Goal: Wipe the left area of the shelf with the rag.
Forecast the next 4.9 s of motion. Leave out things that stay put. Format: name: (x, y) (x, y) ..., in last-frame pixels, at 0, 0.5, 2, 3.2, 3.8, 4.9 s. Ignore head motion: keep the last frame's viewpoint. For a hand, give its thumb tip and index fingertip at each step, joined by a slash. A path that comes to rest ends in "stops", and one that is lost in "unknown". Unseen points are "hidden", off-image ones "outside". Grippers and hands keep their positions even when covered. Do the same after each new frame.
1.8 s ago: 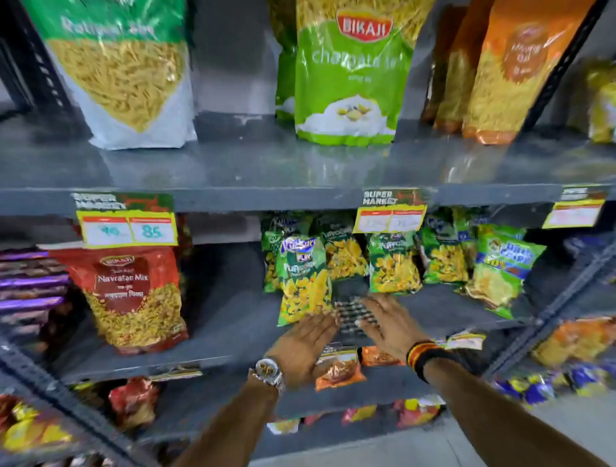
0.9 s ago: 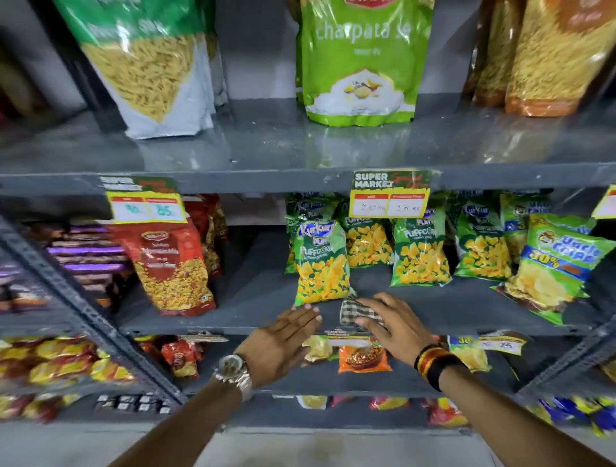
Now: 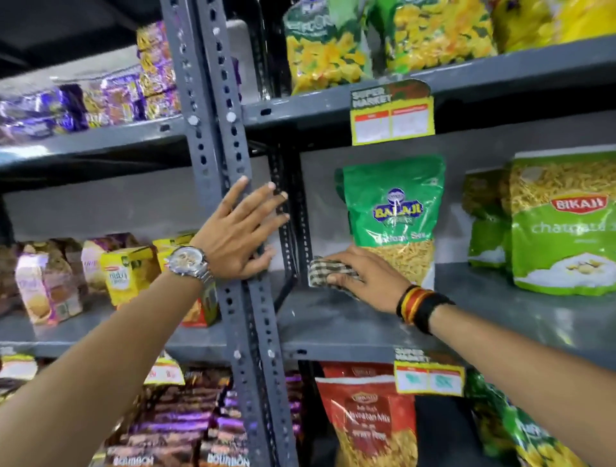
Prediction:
checkered rag: (330, 272) (309, 265) (316, 317) (321, 317) (327, 310) (363, 324)
left hand: (273, 244)/(279, 206) (279, 248)/(280, 210) (284, 246)/(282, 212) (283, 248)/(281, 213) (282, 247)/(282, 215) (357, 365)/(342, 305)
right hand: (330, 276)/(328, 261) (308, 266)/(311, 259) (308, 317)/(293, 312) (315, 314)/(305, 308) (322, 311)/(311, 303) (370, 323)/(356, 314)

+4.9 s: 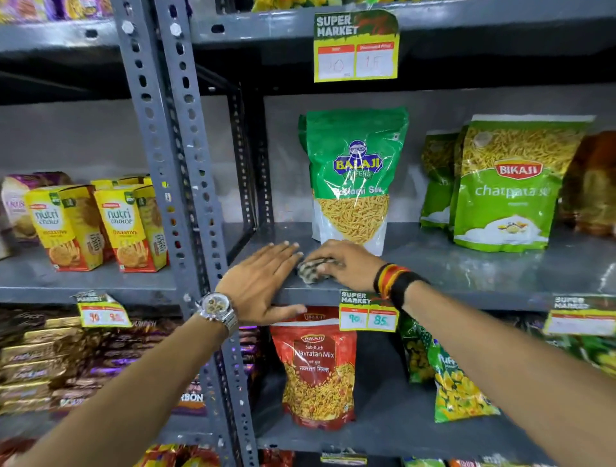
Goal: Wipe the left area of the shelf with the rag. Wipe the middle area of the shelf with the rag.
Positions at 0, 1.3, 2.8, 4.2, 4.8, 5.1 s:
checkered rag: (313, 270) (406, 272) (385, 222) (479, 248) (549, 253) (520, 254)
left hand: (304, 305)/(295, 252) (319, 305)/(309, 255) (397, 302)/(403, 260) (420, 305)/(417, 257) (462, 304)/(445, 258) (467, 304)/(445, 258)
right hand: (320, 268)/(307, 261) (396, 269)/(382, 263) (380, 223)/(376, 221) (486, 246)/(471, 238) (549, 249)/(526, 242) (526, 253)/(508, 247)

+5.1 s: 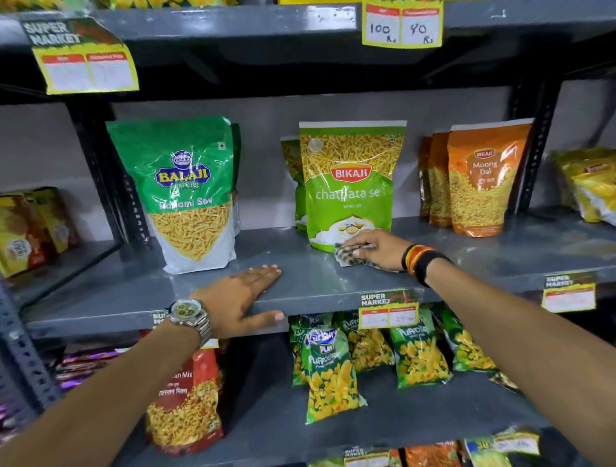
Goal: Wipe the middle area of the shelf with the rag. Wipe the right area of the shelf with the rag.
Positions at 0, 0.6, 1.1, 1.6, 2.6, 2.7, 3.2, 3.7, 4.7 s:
checkered rag: (352, 254) (370, 250) (418, 232) (404, 257) (457, 251) (447, 248) (454, 232) (390, 211) (447, 249)
left hand: (280, 312)/(278, 265) (323, 309)/(309, 261) (393, 291)/(363, 253) (395, 298)/(367, 257) (398, 297)/(366, 257) (398, 297)/(366, 257) (419, 296)/(392, 249) (424, 296)/(402, 249) (426, 296)/(401, 252)
right hand: (355, 253)/(345, 248) (373, 250)/(361, 245) (418, 229)/(403, 224) (408, 255)/(392, 252) (454, 252)/(435, 246) (445, 246)/(429, 241) (458, 231)/(442, 224) (395, 210)/(386, 206) (445, 248)/(426, 243)

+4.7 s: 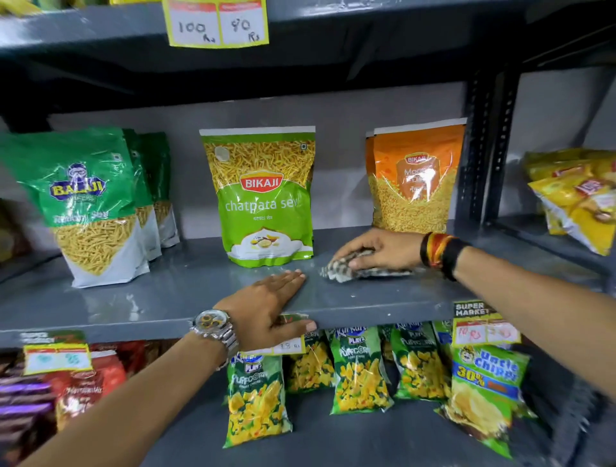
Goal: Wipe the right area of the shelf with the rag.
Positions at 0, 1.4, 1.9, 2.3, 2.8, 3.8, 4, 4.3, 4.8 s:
checkered rag: (354, 268) (417, 252) (468, 294) (458, 303) (476, 219) (460, 232) (476, 247) (513, 245) (504, 255)
left hand: (310, 323)/(304, 271) (396, 317)/(370, 265) (401, 317)/(370, 266) (398, 318)/(369, 268) (471, 311)/(441, 259) (473, 312)/(442, 258) (471, 312)/(437, 260) (466, 314)/(438, 259) (422, 315)/(397, 263)
right hand: (350, 267)/(333, 261) (419, 248)/(405, 243) (467, 289)/(440, 280) (462, 297)/(439, 290) (479, 217)/(468, 209) (461, 234)/(448, 228) (480, 245)/(464, 244) (517, 241)/(502, 236) (505, 253)/(487, 247)

